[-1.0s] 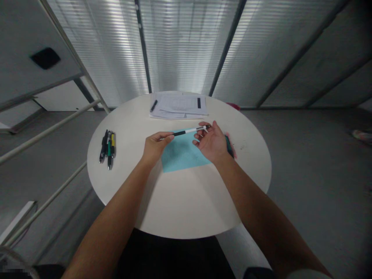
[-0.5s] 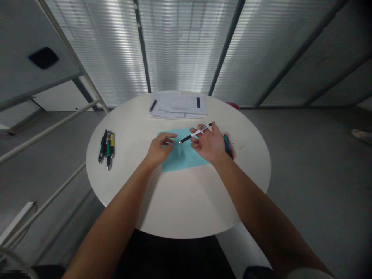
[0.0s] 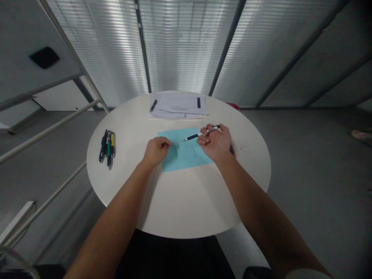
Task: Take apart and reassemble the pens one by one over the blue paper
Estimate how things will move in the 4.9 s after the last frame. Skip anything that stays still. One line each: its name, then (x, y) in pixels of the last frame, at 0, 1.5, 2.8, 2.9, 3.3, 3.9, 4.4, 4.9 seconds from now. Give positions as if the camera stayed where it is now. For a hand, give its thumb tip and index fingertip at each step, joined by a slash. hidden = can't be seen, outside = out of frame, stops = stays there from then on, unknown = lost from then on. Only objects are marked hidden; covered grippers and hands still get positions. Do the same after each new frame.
white pen with black grip: (202, 133) (203, 131) (205, 133) (206, 132) (201, 138) (204, 139) (209, 137) (211, 137)
right hand: (221, 121)/(212, 129) (200, 124)/(198, 130) (197, 134)/(193, 141) (199, 135)/(195, 137) (197, 135)/(199, 121) (200, 136)/(202, 121) (208, 139)/(206, 126) (213, 138)/(209, 131)

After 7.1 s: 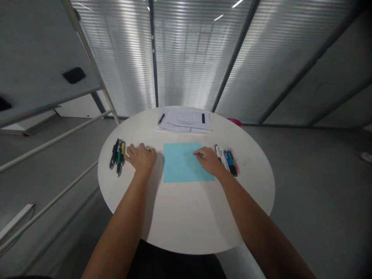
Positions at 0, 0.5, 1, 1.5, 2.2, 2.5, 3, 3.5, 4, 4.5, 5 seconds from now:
yellow pen with black grip: (123, 151) (123, 151) (141, 147) (158, 144) (186, 149) stops
left hand: (149, 150)/(143, 147) (148, 150)/(140, 147) (144, 149)/(140, 144) (155, 148)/(156, 143) (173, 148)/(175, 146) (172, 145)/(173, 147) stops
right hand: (198, 155)/(193, 155) (198, 155)/(193, 155) (198, 155)/(193, 155) (198, 153)/(193, 151) (199, 146)/(197, 145) stops

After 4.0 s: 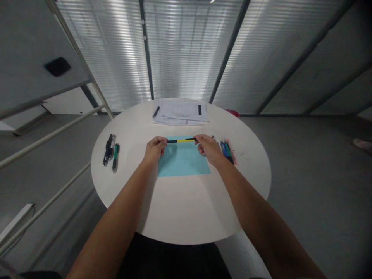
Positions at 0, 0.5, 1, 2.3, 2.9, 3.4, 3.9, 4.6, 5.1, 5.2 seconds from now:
right hand: (196, 136)/(194, 139) (196, 138)/(194, 139) (195, 138)/(193, 139) (195, 138)/(193, 140) (194, 142)/(193, 138) (195, 138)/(193, 140) (195, 138)/(193, 140) (194, 139)/(193, 140) (191, 144)/(190, 139) (194, 139)/(190, 140)

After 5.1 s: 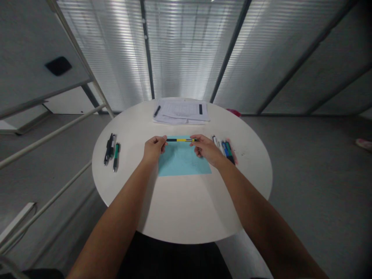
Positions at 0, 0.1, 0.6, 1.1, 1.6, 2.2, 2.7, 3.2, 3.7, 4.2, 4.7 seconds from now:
yellow pen with black grip: (182, 140) (182, 140) (182, 141) (183, 139) (183, 141) (185, 144) (187, 141) (196, 136) (195, 138) (194, 138) (191, 142)
left hand: (167, 136)/(165, 143) (168, 136)/(165, 143) (167, 137)/(165, 143) (168, 137)/(166, 142) (168, 137)/(166, 142) (168, 137)/(166, 142) (167, 136)/(166, 140) (166, 140)/(165, 140) (169, 150)/(171, 147) (167, 147)/(166, 137) (173, 143)/(173, 142)
right hand: (192, 143)/(191, 138) (195, 138)/(191, 139) (195, 137)/(193, 139) (194, 141)/(193, 136) (195, 137)/(192, 140) (193, 141)/(193, 138) (191, 143)/(190, 141) (201, 137)/(200, 136) (200, 137)/(199, 137) (199, 137)/(198, 137) (197, 139)/(195, 140)

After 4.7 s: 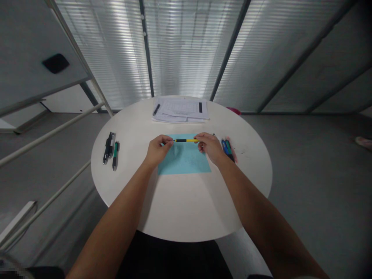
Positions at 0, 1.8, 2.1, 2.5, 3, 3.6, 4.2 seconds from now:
yellow pen with black grip: (191, 140) (198, 138) (197, 139) (199, 137) (202, 133) (191, 141) (190, 142)
thin ink refill: hidden (170, 134) (171, 135) (171, 135) (171, 135) (180, 141) (180, 141)
left hand: (173, 142)/(172, 141) (163, 137)/(160, 137) (163, 137)/(161, 137) (163, 137)/(161, 137) (163, 137)/(162, 137) (170, 140)/(169, 141) (169, 140)/(169, 140)
right hand: (197, 138)/(195, 138) (202, 134)/(207, 130) (202, 135)/(205, 129) (205, 133)/(209, 127) (207, 132)/(210, 129) (196, 146)/(194, 144) (189, 145)/(187, 145)

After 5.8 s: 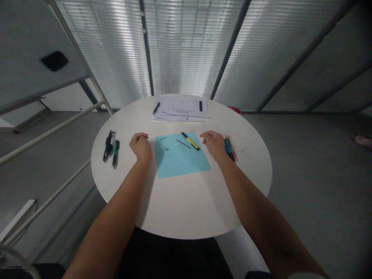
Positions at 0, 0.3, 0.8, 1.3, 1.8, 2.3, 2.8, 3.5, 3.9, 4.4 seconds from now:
yellow pen with black grip: (191, 141) (191, 141) (191, 141) (191, 140) (190, 139) (192, 137) (195, 133) (194, 133) (194, 136) (192, 138)
left hand: (146, 140)/(146, 136) (145, 140)/(146, 136) (145, 140)/(146, 136) (149, 139)/(154, 138) (169, 142)/(173, 139) (181, 150)/(182, 144) (178, 150)/(181, 144) (175, 147)/(179, 145) (176, 144)/(178, 143) (173, 136)/(175, 136)
right hand: (204, 135)/(201, 137) (204, 136)/(202, 140) (197, 140)/(194, 139) (192, 144)/(192, 141) (194, 142)/(191, 140) (196, 140)/(192, 137) (197, 136)/(195, 134) (197, 137)/(195, 133) (195, 138)/(192, 135) (190, 141)/(189, 140)

